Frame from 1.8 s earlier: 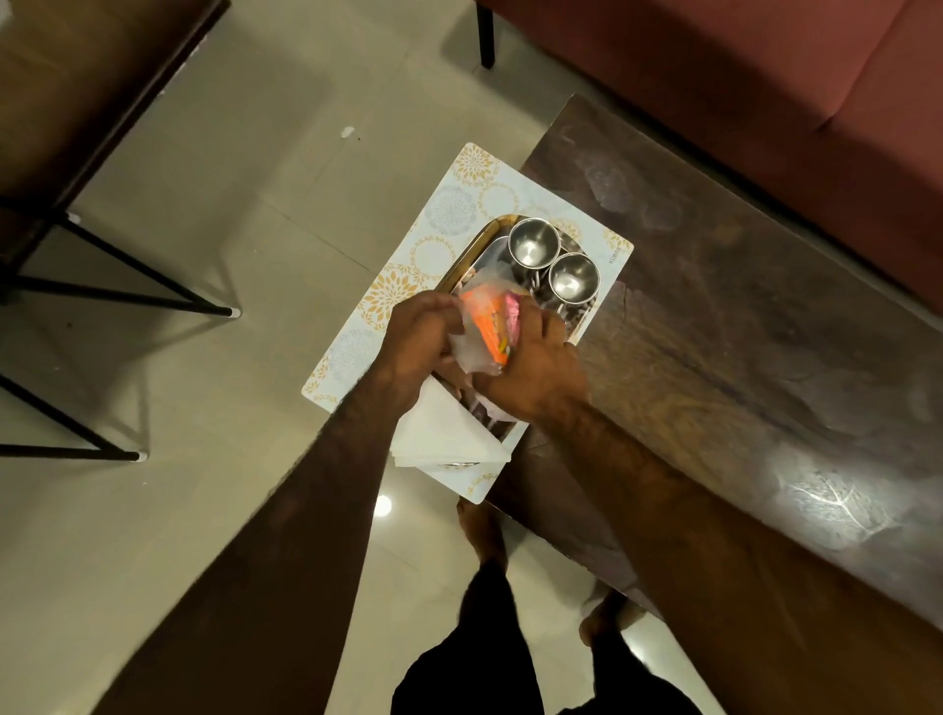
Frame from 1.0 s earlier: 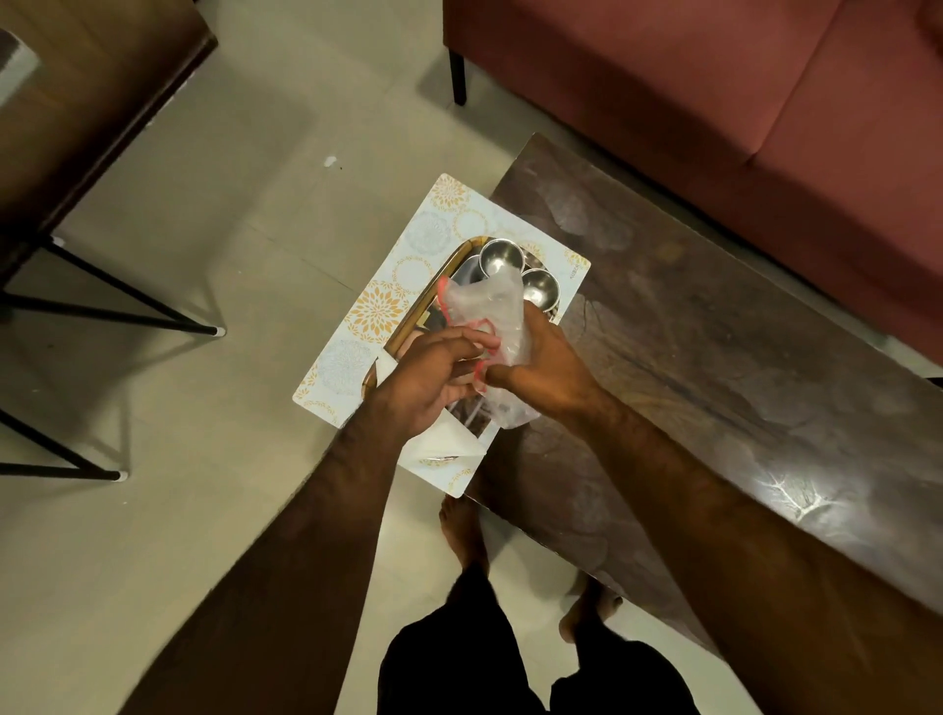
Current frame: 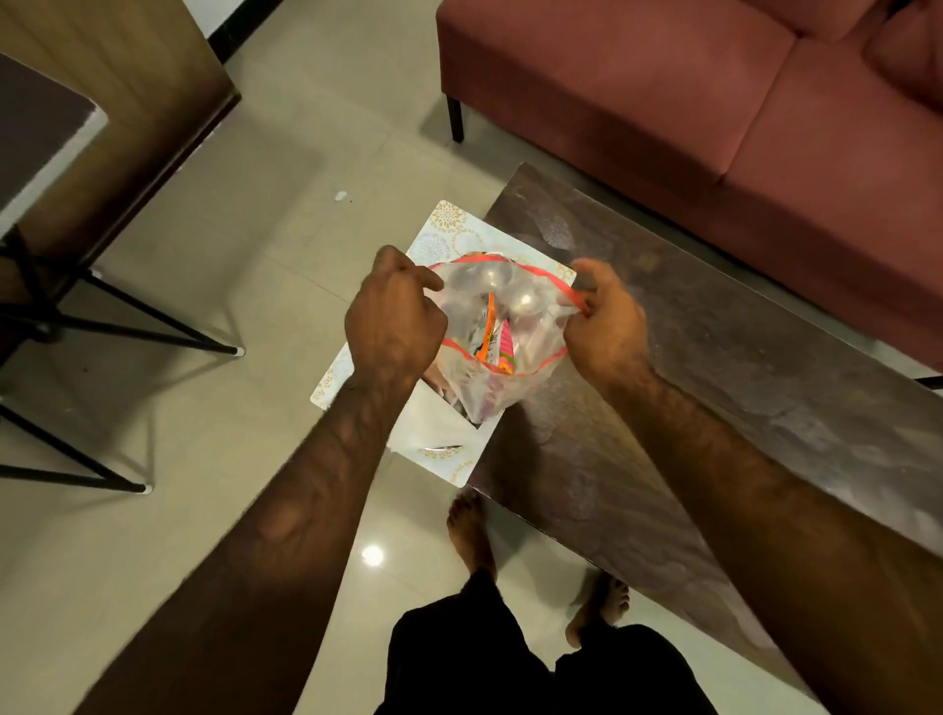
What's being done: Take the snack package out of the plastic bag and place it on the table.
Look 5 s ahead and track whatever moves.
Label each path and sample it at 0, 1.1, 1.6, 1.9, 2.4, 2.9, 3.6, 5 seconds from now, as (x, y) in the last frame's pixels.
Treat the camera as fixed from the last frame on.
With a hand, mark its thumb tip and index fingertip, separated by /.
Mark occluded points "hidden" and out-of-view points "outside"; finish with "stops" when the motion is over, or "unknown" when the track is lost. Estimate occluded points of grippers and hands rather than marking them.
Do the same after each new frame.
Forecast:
clear plastic bag with red rim: (498, 333) (509, 301) (494, 320) (491, 312) (500, 311) (505, 314) (509, 316) (523, 327)
orange Kurkure snack packet: (488, 333) (474, 333) (471, 330) (472, 309) (484, 296) (683, 315) (584, 333) (572, 373)
pink Tedhe Medhe snack packet: (505, 348) (476, 365) (462, 364) (459, 367) (481, 363) (511, 356) (506, 354) (475, 345)
left hand: (412, 306)/(436, 285) (450, 332)/(446, 260) (437, 330)/(433, 260) (440, 330)/(434, 256) (471, 305)/(460, 242) (490, 314)/(466, 262) (471, 325)/(465, 257) (447, 346)/(468, 276)
right hand: (568, 325)/(573, 269) (461, 342)/(463, 305) (462, 346)/(472, 333) (451, 339)/(460, 320) (480, 303)/(480, 268) (745, 271)/(712, 267) (601, 349)/(586, 318) (448, 363)/(465, 336)

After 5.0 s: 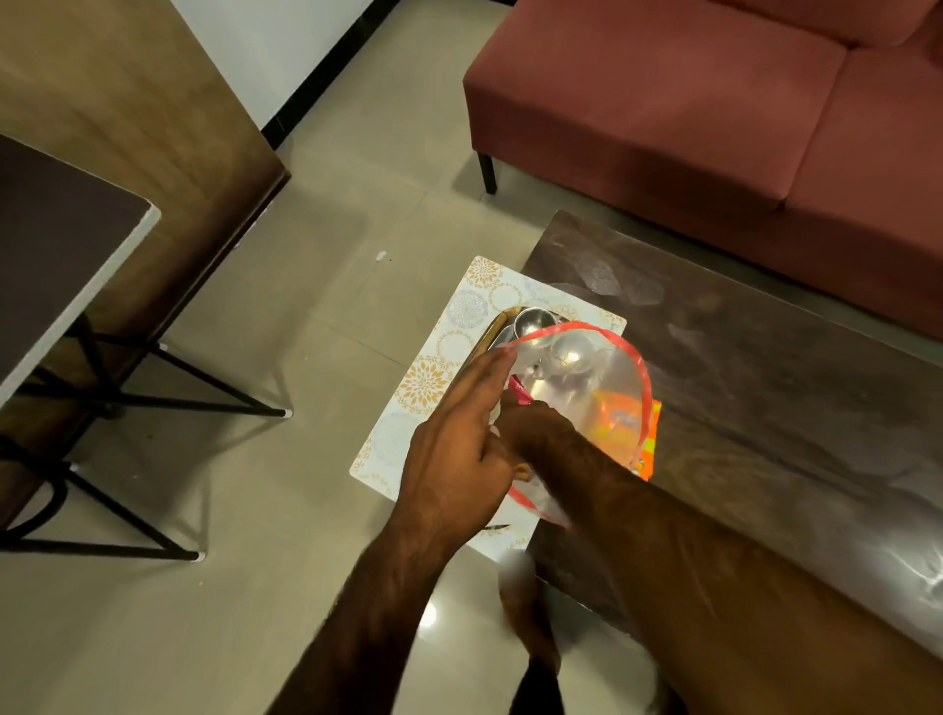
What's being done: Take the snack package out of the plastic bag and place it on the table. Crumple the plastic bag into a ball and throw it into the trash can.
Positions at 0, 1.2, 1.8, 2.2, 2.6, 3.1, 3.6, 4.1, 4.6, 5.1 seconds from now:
clear plastic bag with red rim: (575, 405) (538, 389) (532, 390) (531, 392) (473, 354) (543, 381) (594, 401) (633, 424) (656, 395) (877, 467)
pink Tedhe Medhe snack packet: (520, 413) (655, 406) (647, 477) (603, 501) stops
left hand: (487, 433)/(507, 349) (510, 412)/(515, 339) (503, 405)/(513, 329) (517, 391)/(509, 335) (556, 415)/(523, 343) (511, 421)/(510, 348) (651, 470)/(670, 450) (766, 441)/(770, 410) (856, 466)/(830, 414) outside
right hand: (491, 434)/(509, 401) (664, 404)/(638, 362) (626, 502)/(633, 481) (558, 488)/(588, 419) (511, 454)/(519, 363) (671, 435)/(717, 365) (676, 434)/(684, 387) (735, 457)/(732, 420) (926, 476)/(877, 390) outside

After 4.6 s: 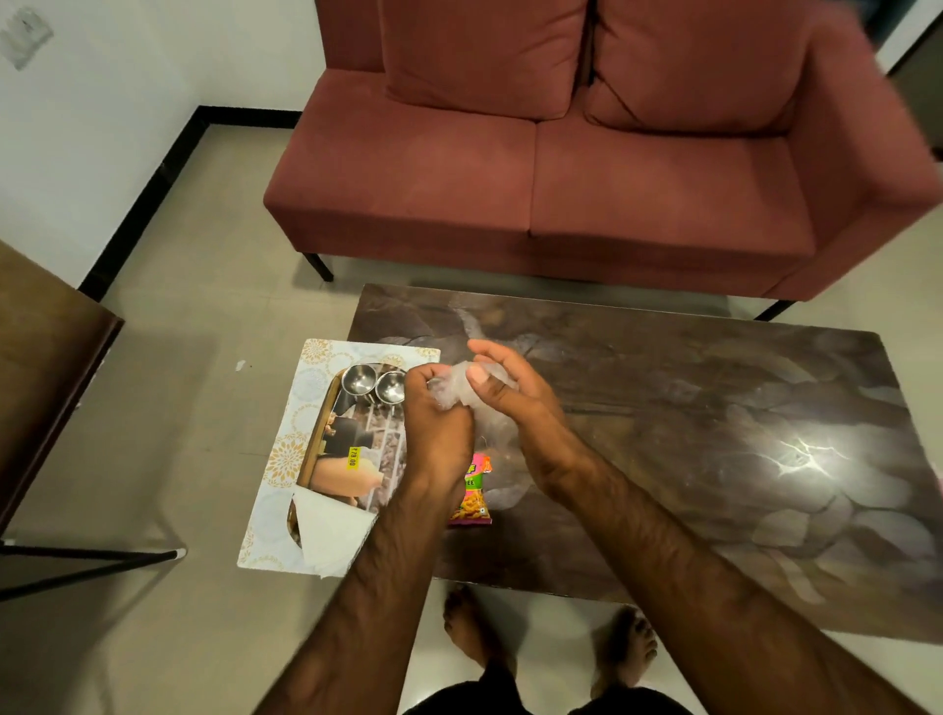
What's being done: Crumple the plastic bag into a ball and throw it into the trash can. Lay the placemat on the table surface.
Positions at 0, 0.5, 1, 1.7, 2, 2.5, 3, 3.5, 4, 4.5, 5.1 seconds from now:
clear plastic bag with red rim: (471, 398) (621, 390) (778, 426) (834, 435) (905, 472) (910, 483) (857, 488) (857, 488) (857, 488) hidden hidden
left hand: (478, 391)/(458, 368) (761, 450)/(743, 407) outside outside outside outside outside outside outside (789, 471)/(753, 425) (578, 494)/(535, 455)
right hand: (471, 382)/(465, 348) (740, 411)/(740, 398) outside outside outside outside outside outside outside (820, 464)/(827, 456) (622, 456)/(589, 419)

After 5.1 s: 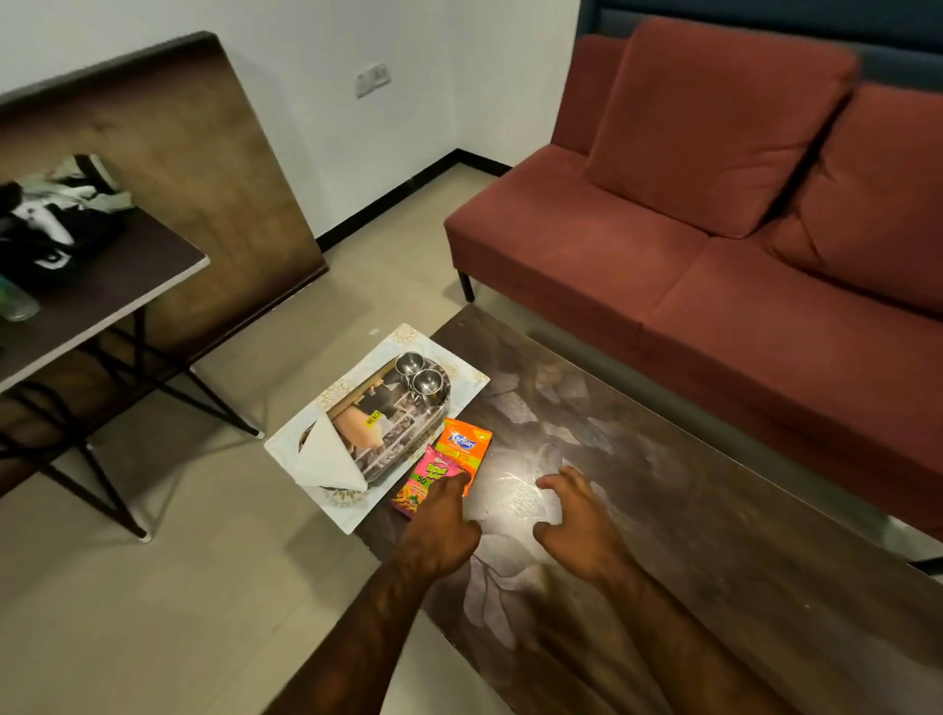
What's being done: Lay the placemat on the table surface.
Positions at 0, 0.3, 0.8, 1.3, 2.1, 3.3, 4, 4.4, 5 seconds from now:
orange Kurkure snack packet: (461, 450) (461, 450) (461, 450) (461, 448) (426, 470) (394, 438) stops
pink Tedhe Medhe snack packet: (427, 481) (427, 481) (427, 481) (435, 486) (377, 418) (370, 403) stops
white placemat with gold floral pattern: (377, 422) (377, 422) (377, 422) (377, 422) (377, 422) (377, 422) (388, 426) (382, 416) (347, 348)
left hand: (470, 521)/(463, 473) (443, 500)/(436, 456) (427, 475)/(428, 460) (436, 482)/(428, 462) (373, 418)/(382, 403) (360, 377)/(368, 395) (342, 401)/(336, 387) (340, 387)/(344, 376) (308, 329)/(331, 314)
right hand: (536, 523)/(532, 477) (513, 493)/(508, 455) (459, 481)/(460, 463) (458, 451)/(476, 451) (447, 465)/(443, 456) (400, 441)/(411, 430) (394, 443)/(406, 434) (396, 445)/(407, 439) (398, 448)/(408, 443)

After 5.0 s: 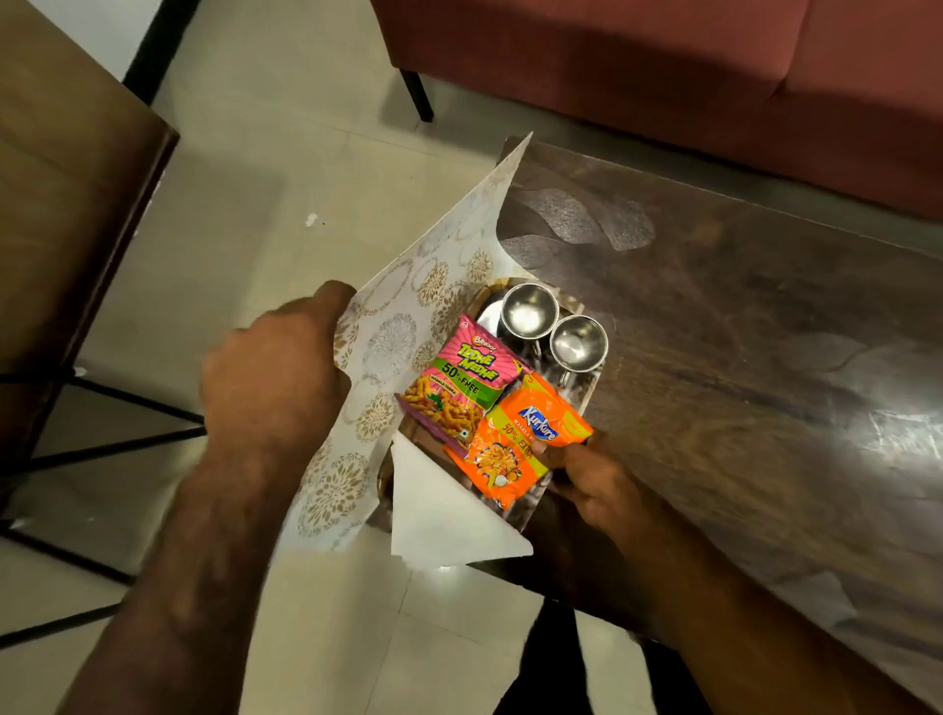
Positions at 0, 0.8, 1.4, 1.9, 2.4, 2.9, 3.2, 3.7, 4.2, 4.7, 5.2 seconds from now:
white placemat with gold floral pattern: (398, 346) (297, 297) (582, 377) (742, 420) (878, 436) outside outside outside (931, 441) (936, 437) outside
left hand: (309, 354)/(341, 298) (78, 154)/(161, 25) (530, 271)/(550, 229) (523, 273)/(495, 244) (789, 383)/(767, 338) outside outside (923, 417)/(896, 343) (938, 488)/outside outside (942, 471)/(941, 399)
right hand: (531, 451)/(541, 436) (640, 360)/(685, 283) outside outside outside outside outside outside outside outside outside

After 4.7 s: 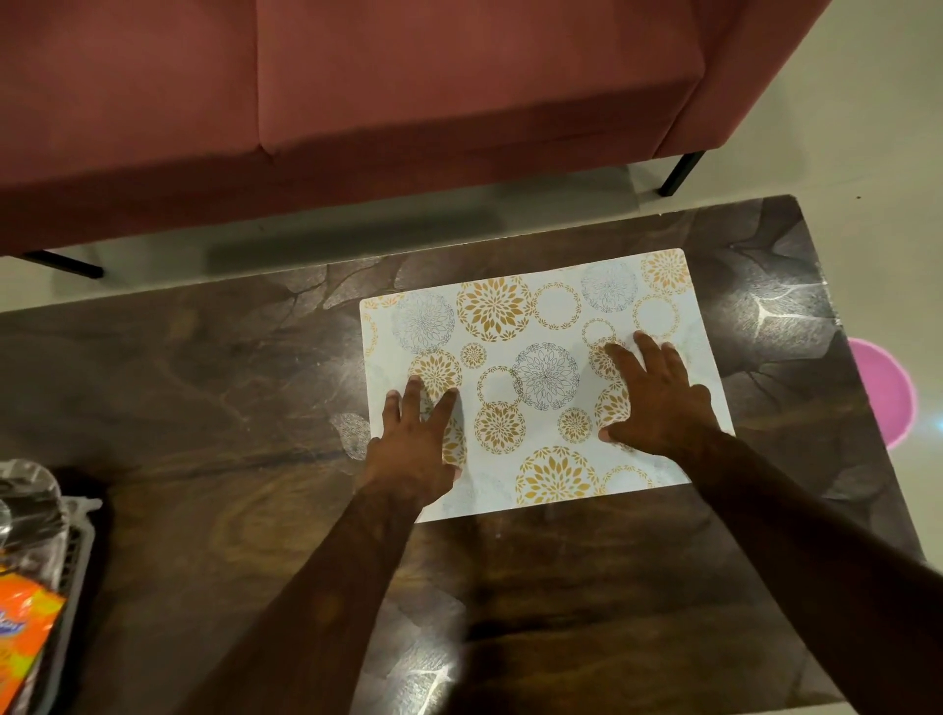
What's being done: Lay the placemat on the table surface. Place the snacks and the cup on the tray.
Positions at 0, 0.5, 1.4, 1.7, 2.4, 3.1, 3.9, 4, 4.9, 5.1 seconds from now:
orange Kurkure snack packet: (21, 634) (21, 634) (21, 634) (21, 634) (41, 634) (128, 632) (177, 598) (177, 598) (154, 606) (129, 616)
pink Tedhe Medhe snack packet: outside outside outside outside outside outside (34, 590) (34, 590) outside outside
white placemat with gold floral pattern: (542, 380) (553, 364) stops
steel tray with two cups and napkins: (29, 575) (29, 575) (29, 575) (29, 575) (29, 612) (104, 618) (142, 589) stops
white perforated plastic basket: (71, 590) (71, 590) hidden hidden hidden outside outside stops
left hand: (460, 464)/(447, 385) (370, 475)/(355, 405) outside outside outside outside outside outside outside outside
right hand: (590, 429)/(613, 339) (487, 450)/(510, 374) (67, 630)/(84, 613) (53, 649)/(59, 628) (88, 643)/(87, 607) (172, 641)/(162, 602) (207, 603)/(207, 582) (199, 600)/(209, 578) (143, 613)/(154, 579) (143, 609)/(121, 599)

